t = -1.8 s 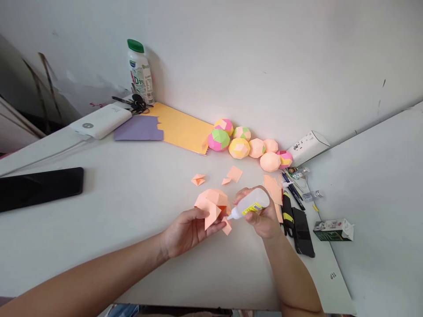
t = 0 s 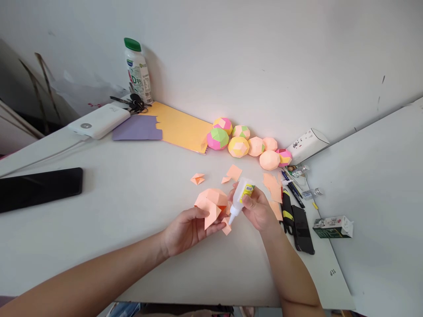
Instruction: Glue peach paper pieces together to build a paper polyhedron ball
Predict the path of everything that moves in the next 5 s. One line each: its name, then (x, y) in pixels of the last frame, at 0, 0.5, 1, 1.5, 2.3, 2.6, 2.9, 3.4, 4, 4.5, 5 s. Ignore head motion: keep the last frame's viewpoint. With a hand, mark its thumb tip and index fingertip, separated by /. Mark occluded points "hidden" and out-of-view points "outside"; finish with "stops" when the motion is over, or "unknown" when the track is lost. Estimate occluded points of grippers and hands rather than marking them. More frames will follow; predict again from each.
unfinished peach paper polyhedron ball: (211, 205) (213, 208) (213, 209) (213, 209) (212, 206) (211, 205) (211, 206) (209, 204) (211, 201) (222, 202) (214, 216)
small glue bottle with yellow label: (241, 196) (252, 192) (245, 200) (253, 191) (256, 190) (265, 189) stops
folded peach paper piece: (227, 228) (228, 230) (227, 232) (226, 232) (223, 226) (223, 223) (224, 221) (240, 215) (246, 216) (246, 217) (241, 232)
left hand: (211, 212)/(225, 204) (213, 216)/(226, 209) (216, 219)/(229, 207) (214, 219)/(226, 207) (213, 214)/(222, 206) (212, 212)/(222, 202) (212, 213)/(223, 208) (217, 219)/(219, 223) (221, 220)/(222, 222) (209, 206)/(198, 235) (211, 202)/(211, 193)
right hand: (242, 195)/(235, 186) (256, 191)/(246, 181) (246, 206)/(238, 189) (263, 186)/(251, 179) (250, 193)/(254, 198) (238, 224)/(236, 217) (231, 225)/(229, 227) (245, 209)/(242, 222) (251, 211)/(247, 224) (253, 212)/(248, 219) (247, 226)/(243, 234)

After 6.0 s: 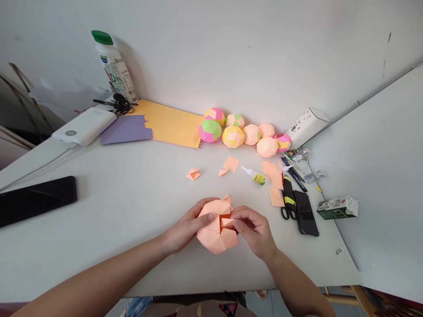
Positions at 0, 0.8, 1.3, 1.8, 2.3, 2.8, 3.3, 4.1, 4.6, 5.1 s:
left hand: (216, 211)/(221, 202) (218, 214)/(215, 195) (219, 214)/(216, 197) (218, 214)/(216, 197) (220, 214)/(216, 199) (219, 211)/(220, 201) (218, 210)/(223, 206) stops

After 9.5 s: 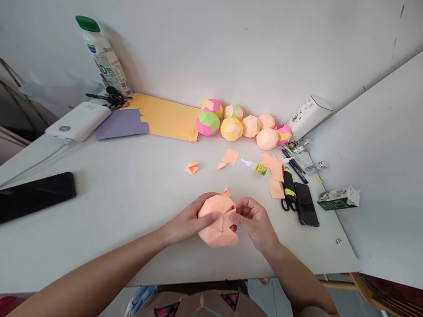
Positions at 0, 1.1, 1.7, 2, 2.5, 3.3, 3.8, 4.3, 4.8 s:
unfinished peach paper polyhedron ball: (217, 221) (216, 213) (215, 213) (215, 214) (213, 216) (212, 218) stops
left hand: (220, 211)/(223, 197) (210, 195)/(218, 194) (211, 201)/(217, 190) (211, 203)/(220, 199) (212, 202)/(215, 214) (213, 203)/(211, 218) (213, 202)/(211, 219) stops
right hand: (230, 214)/(237, 211) (229, 217)/(226, 218) (225, 218)/(223, 220) (224, 219)/(224, 223) (221, 221)/(222, 228) (218, 223)/(222, 229) (215, 225)/(221, 232) (212, 225)/(222, 230) (213, 224)/(218, 229)

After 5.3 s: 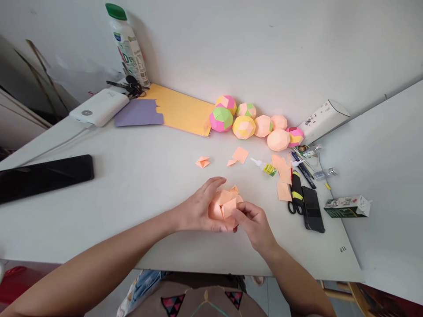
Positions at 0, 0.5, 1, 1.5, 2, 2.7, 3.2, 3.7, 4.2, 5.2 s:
unfinished peach paper polyhedron ball: (224, 209) (227, 209) (228, 212) (227, 212) (229, 212) (231, 209) (232, 208) (231, 203) (231, 203) (236, 214)
left hand: (226, 228)/(228, 182) (231, 232)/(233, 190) (232, 239)/(234, 193) (230, 240)/(233, 193) (233, 238)/(234, 191) (231, 230)/(233, 190) (214, 190)/(223, 184) (224, 169)/(235, 177) (224, 172)/(235, 181) (223, 180)/(243, 194)
right hand: (232, 209)/(234, 220) (233, 215)/(235, 222) (231, 221)/(239, 228) (230, 224)/(236, 230) (230, 226)/(240, 230) (234, 218)/(235, 221) (248, 211)/(240, 211) (242, 217)/(240, 216) (238, 216)/(243, 217) (251, 224)/(237, 218)

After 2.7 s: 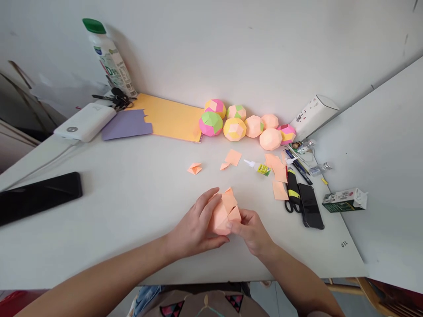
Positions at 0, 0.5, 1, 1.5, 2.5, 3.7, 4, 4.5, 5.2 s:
left hand: (226, 236)/(224, 195) (205, 196)/(215, 189) (215, 173)/(228, 181) (216, 177)/(228, 185) (215, 185)/(237, 197) (232, 200)/(243, 212) stops
right hand: (227, 223)/(229, 226) (241, 215)/(234, 215) (236, 222)/(235, 220) (234, 220)/(240, 220) (245, 227)/(231, 223) (241, 228)/(234, 223) (241, 228)/(236, 223) (241, 229)/(232, 222) (242, 230)/(231, 221)

